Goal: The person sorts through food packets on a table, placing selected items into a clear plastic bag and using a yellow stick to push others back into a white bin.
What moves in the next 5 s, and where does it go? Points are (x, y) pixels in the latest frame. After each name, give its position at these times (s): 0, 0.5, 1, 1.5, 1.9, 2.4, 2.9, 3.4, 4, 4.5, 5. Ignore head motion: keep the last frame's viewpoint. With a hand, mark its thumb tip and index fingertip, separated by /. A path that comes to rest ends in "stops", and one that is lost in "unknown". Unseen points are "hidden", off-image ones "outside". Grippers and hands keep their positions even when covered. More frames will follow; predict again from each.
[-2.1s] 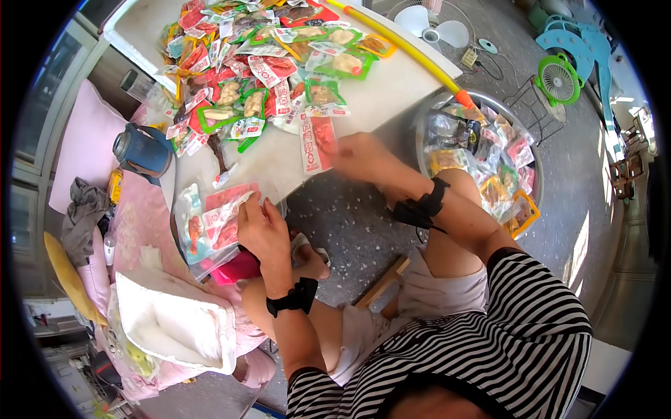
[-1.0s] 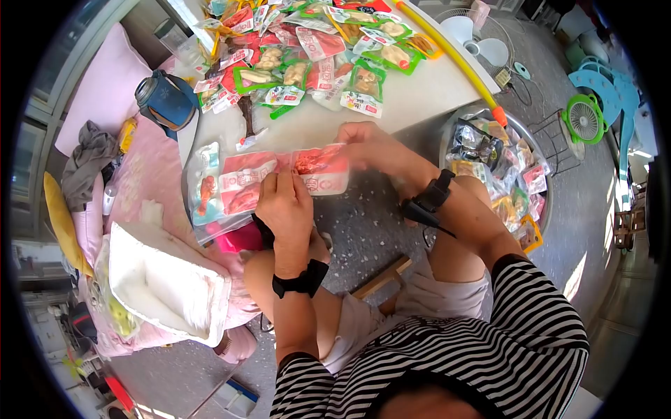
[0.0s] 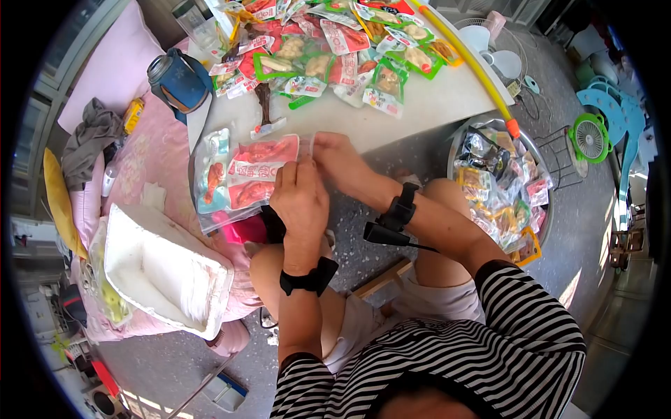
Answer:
red and white snack packet: (265, 153) (261, 152) (271, 147) (286, 139) hidden hidden hidden hidden hidden hidden hidden
clear plastic bag with red packets: (266, 172) (257, 171) (254, 169) (265, 156) (291, 152) (489, 150) (539, 208) stops
clear plastic zip bag: hidden hidden hidden hidden hidden hidden hidden hidden hidden (178, 277) (175, 260)
left hand: (310, 169)/(309, 156) (299, 163)/(298, 155) (325, 175)/(315, 156) (308, 182)/(313, 159) (341, 184)/(335, 177) (371, 220)/(361, 180) (384, 201)/(376, 173) (341, 175)/(339, 161) (268, 173)/(262, 163) (185, 294)/(183, 287) (175, 261)/(177, 270)
right hand: (304, 149)/(293, 150) (300, 151)/(287, 146) (314, 132)/(311, 126) (330, 117)/(337, 140) (317, 131)/(323, 143) (548, 160)/(540, 158) (527, 234)/(527, 236) (526, 131)/(510, 123) (312, 149)/(307, 154) (319, 146)/(315, 152) (322, 140)/(318, 147)

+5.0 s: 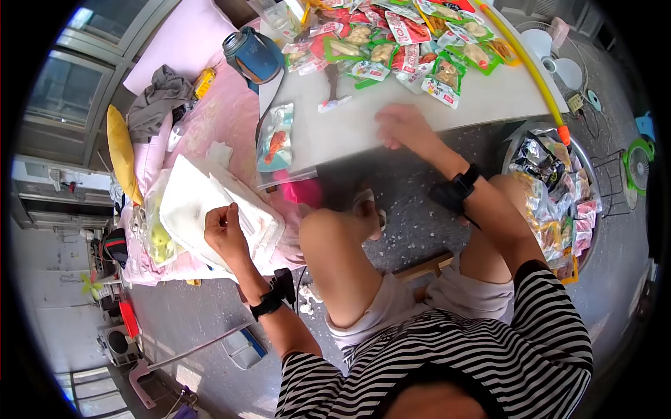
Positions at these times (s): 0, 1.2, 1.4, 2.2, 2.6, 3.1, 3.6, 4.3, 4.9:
clear plastic zip bag: (233, 204) (345, 118) (344, 115) (334, 116) (338, 112) (350, 114) (348, 118) (349, 119) (347, 111)
green snack packet with white label: (379, 60) (379, 60) (379, 60) (405, 107) (420, 111) (397, 125) (372, 132) (336, 127) (334, 117)
left hand: (233, 205)/(232, 213) (362, 134)/(357, 130) (352, 134)/(351, 127) (346, 133)/(346, 129) (359, 129)/(358, 123) (372, 130)/(372, 119) (374, 132)/(376, 119) (368, 130)/(367, 118) (359, 131)/(358, 123)
right hand: (380, 118)/(377, 124) (381, 113)/(385, 121) (376, 107)/(381, 118) (427, 109)/(431, 107) (440, 93)/(436, 94) (415, 105)/(410, 104) (399, 131)/(397, 130) (370, 154)/(368, 146) (367, 155)/(371, 152)

